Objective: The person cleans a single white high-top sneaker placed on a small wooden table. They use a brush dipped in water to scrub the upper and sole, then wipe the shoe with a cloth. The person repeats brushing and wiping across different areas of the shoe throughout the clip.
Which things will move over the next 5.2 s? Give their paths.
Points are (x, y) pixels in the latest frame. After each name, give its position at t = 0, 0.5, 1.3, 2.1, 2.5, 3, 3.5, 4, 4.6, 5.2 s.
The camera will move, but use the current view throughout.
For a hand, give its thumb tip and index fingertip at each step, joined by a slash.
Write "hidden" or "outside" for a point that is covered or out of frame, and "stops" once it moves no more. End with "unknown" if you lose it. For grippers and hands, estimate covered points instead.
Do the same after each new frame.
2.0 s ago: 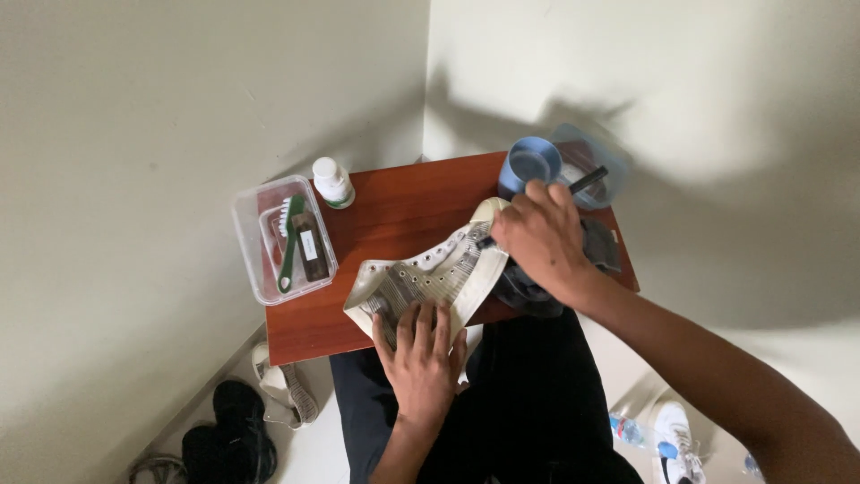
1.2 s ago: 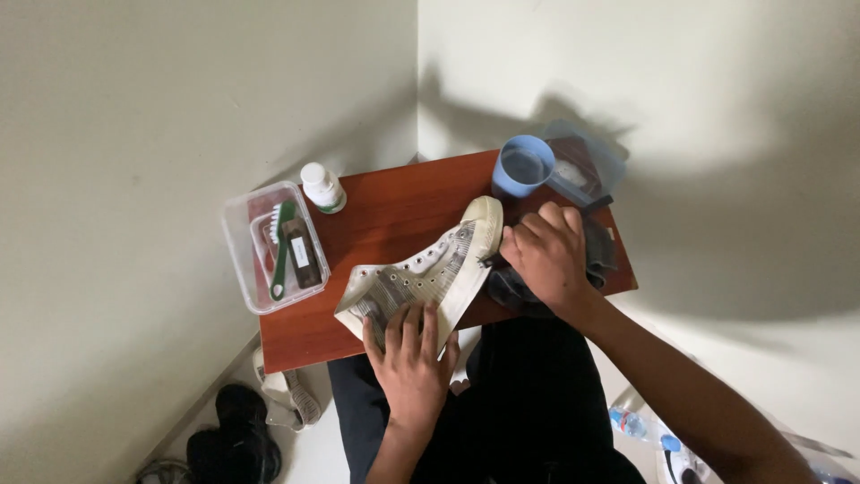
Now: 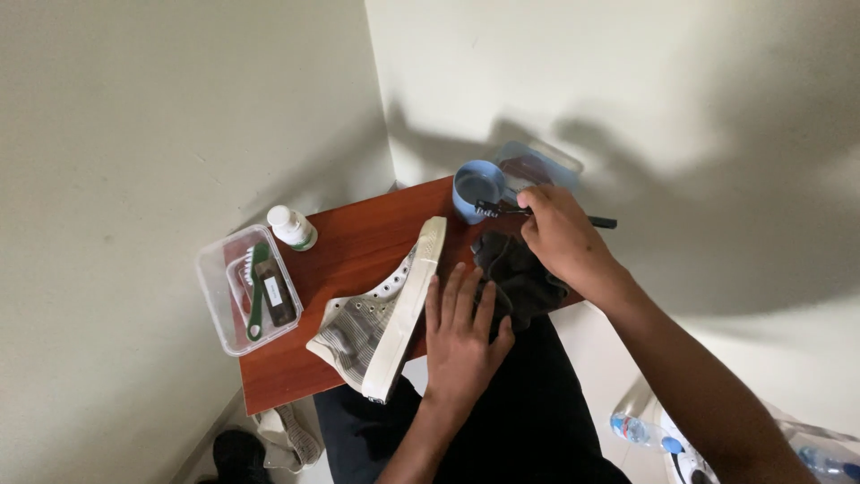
black brush: (543, 215) (520, 178) (504, 187) stops
dark grey cloth: (519, 277) (519, 277) (511, 275) (491, 285) (508, 264) (489, 272) (471, 276) (454, 291) (442, 307) (453, 317)
left hand: (504, 312)/(492, 286) (523, 304)/(513, 277) (494, 332)/(504, 314) (484, 323)/(487, 308) (515, 312)/(503, 292) (434, 383)/(407, 361) (394, 375)/(361, 367) (392, 376)/(351, 372) (395, 375)/(350, 369) (401, 380)/(357, 387)
right hand: (537, 216)/(528, 213) (504, 192)/(493, 184) (536, 273)/(514, 246) (512, 276)/(494, 276) (544, 269)/(534, 262) (464, 254)/(457, 240) (431, 290)/(413, 286) (418, 328)/(407, 330) (415, 366)/(410, 362) (475, 306)/(473, 293)

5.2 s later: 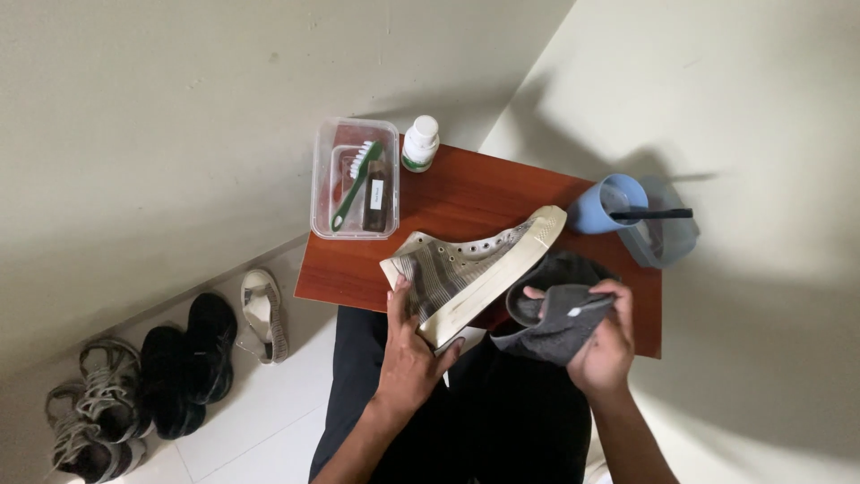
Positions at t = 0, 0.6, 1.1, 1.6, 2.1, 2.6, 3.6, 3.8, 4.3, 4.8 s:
white striped high-top sneaker: (468, 274) (469, 270) (469, 270) (450, 253) (444, 249) (448, 251) (465, 273) (465, 273) (460, 269) (470, 260)
black brush: (649, 215) (649, 215) (649, 215) (649, 215) (649, 215) (649, 215) (649, 215) (649, 215) (649, 215) (628, 213)
dark grey cloth: (555, 309) (606, 299) (599, 298) (524, 271) (541, 261) (542, 268) (686, 300) (640, 290) (575, 284) (580, 304)
left hand: (461, 339)/(423, 324) (558, 348)/(545, 328) (502, 341)/(483, 324) (499, 329)/(466, 280) (496, 330)/(472, 285) (470, 350)/(436, 297) (468, 346)/(416, 306) (469, 343)/(420, 305) (453, 331)/(430, 294) (473, 313)/(456, 280)
right hand: (590, 311)/(594, 297) (700, 287)/(715, 285) (712, 268)/(735, 263) (528, 258)/(554, 219) (485, 304)/(491, 258) (457, 344)/(453, 303) (828, 333)/(828, 306) (724, 299)/(725, 286) (581, 281)/(593, 257) (656, 220)/(645, 211)

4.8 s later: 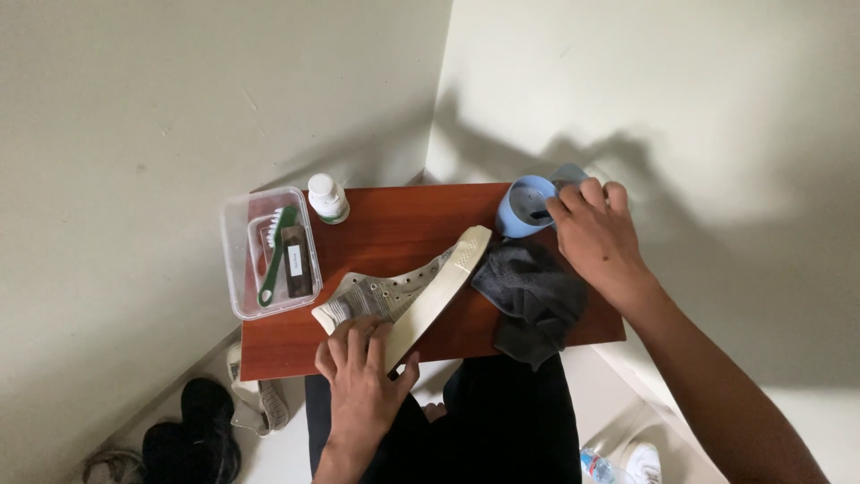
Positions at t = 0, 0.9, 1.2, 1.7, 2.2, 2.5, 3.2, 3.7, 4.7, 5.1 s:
black brush: (543, 214) (573, 220) (537, 254) (504, 287) (487, 283) (500, 273) (480, 285) (508, 282) (446, 339) (508, 290)
left hand: (415, 354)/(388, 328) (434, 325)/(413, 297) (426, 319)/(411, 297) (432, 337)/(418, 308) (446, 340)/(430, 299) (440, 339)/(411, 306) (440, 339)/(412, 312) (436, 336)/(410, 312) (434, 343)/(413, 308) (442, 338)/(415, 314)
right hand: (569, 214)/(558, 207) (611, 241)/(618, 261) (578, 270)/(577, 255) (522, 293)/(546, 279) (482, 280)/(520, 282) (472, 283)/(516, 290) (471, 269)/(509, 299) (490, 269)/(522, 295) (452, 320)/(486, 350) (472, 281)/(502, 311)

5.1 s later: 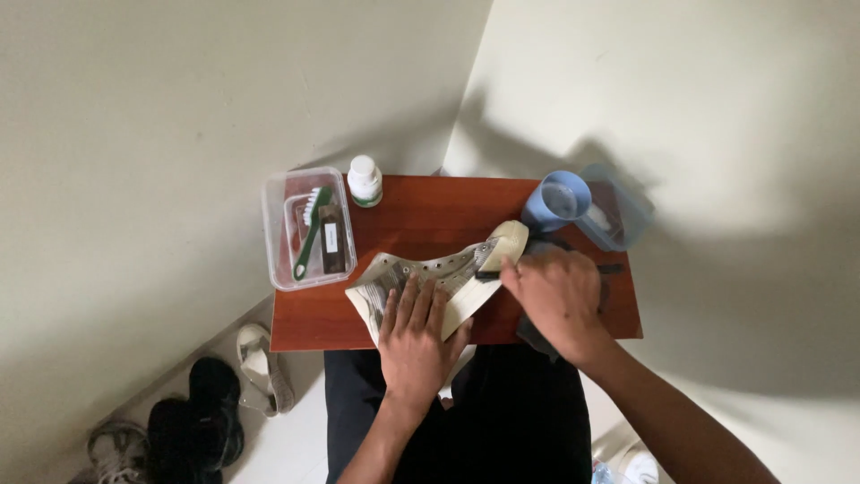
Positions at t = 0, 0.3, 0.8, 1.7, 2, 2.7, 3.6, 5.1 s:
black brush: (537, 273) (515, 281) (554, 267) (555, 279) (550, 272) (471, 312) (493, 293) (595, 288)
left hand: (471, 315)/(446, 291) (473, 316)/(446, 291) (475, 318)/(445, 292) (477, 318)/(448, 293) (476, 317)/(447, 294) (476, 316)/(447, 291) (466, 313)/(442, 291) (452, 323)/(429, 300)
right hand: (501, 264)/(528, 294) (502, 259)/(522, 301) (532, 248)/(542, 289) (545, 259)/(558, 297) (532, 251)/(547, 286) (484, 288)/(507, 320) (506, 274)/(524, 308) (571, 269)/(583, 309)

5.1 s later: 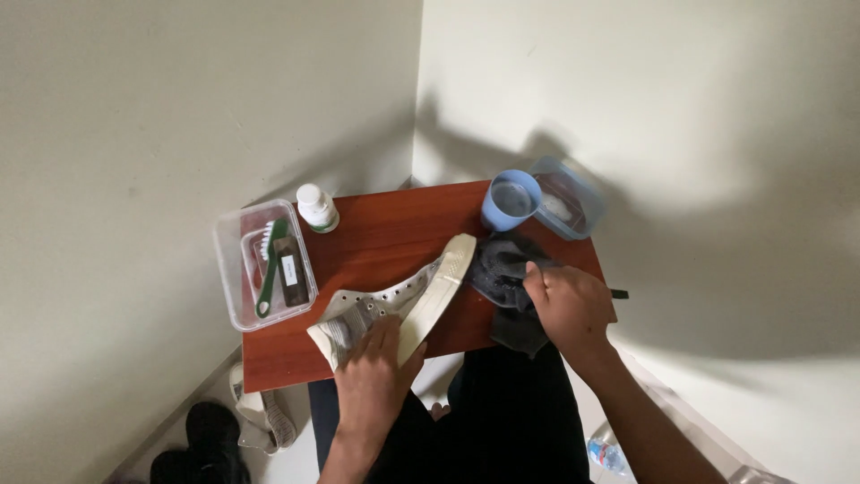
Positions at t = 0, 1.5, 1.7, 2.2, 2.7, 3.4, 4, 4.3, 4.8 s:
white striped high-top sneaker: (400, 305) (394, 309) (398, 307) (411, 316) (411, 316) (414, 327) (391, 307) (394, 312) (402, 316)
black brush: (558, 285) (564, 168) (553, 161) (542, 185) stops
dark grey cloth: (513, 286) (513, 286) (513, 286) (533, 268) (548, 276) (550, 276) (503, 289) (494, 303) (494, 290)
left hand: (422, 340)/(395, 321) (434, 338)/(404, 313) (434, 337)/(402, 308) (496, 351)/(487, 333) (515, 313)/(517, 287) (442, 268)/(458, 256) (409, 374)/(375, 331) (409, 374)/(377, 349) (412, 375)/(355, 342)
right hand: (534, 268)/(551, 307) (519, 198)/(512, 205) (514, 199)/(505, 197) (507, 303)/(499, 289) (533, 284)/(522, 279) (479, 288)/(474, 289) (420, 342)/(408, 343) (424, 373)/(407, 374) (519, 293)/(510, 284)

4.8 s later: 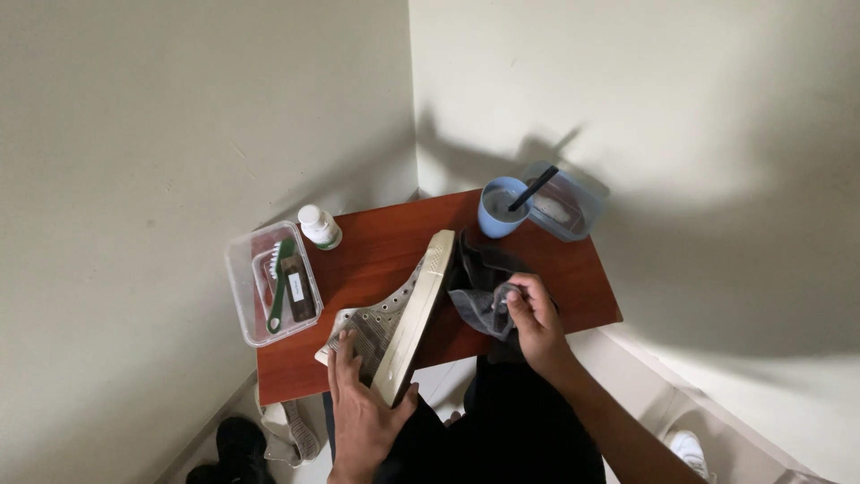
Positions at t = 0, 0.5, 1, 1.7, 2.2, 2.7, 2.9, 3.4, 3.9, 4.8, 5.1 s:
white striped high-top sneaker: (399, 323) (387, 313) (391, 316) (401, 322) (401, 322) (401, 322) (383, 314) (395, 312) (383, 320) (401, 312) (403, 311)
dark grey cloth: (486, 293) (486, 316) (485, 298) (517, 298) (523, 294) (486, 292) (458, 293) (466, 307) (468, 290) (480, 282) (482, 295)
left hand: (414, 380)/(355, 349) (408, 386)/(368, 351) (438, 398)/(400, 377) (505, 342)/(505, 340) (509, 331)/(499, 322) (443, 361)/(441, 351) (380, 366)/(355, 339) (404, 413)/(344, 352) (415, 390)/(359, 342) (408, 372)/(361, 355) (410, 375)/(371, 361)
right hand: (513, 295)/(506, 287) (371, 366)/(370, 369) (486, 255)/(484, 246) (570, 280)/(583, 265) (549, 357)/(559, 349) (463, 333)/(453, 306) (403, 364)/(402, 323) (395, 384)/(387, 383) (407, 346)/(387, 335) (431, 307)/(423, 300) (436, 357)/(442, 368)

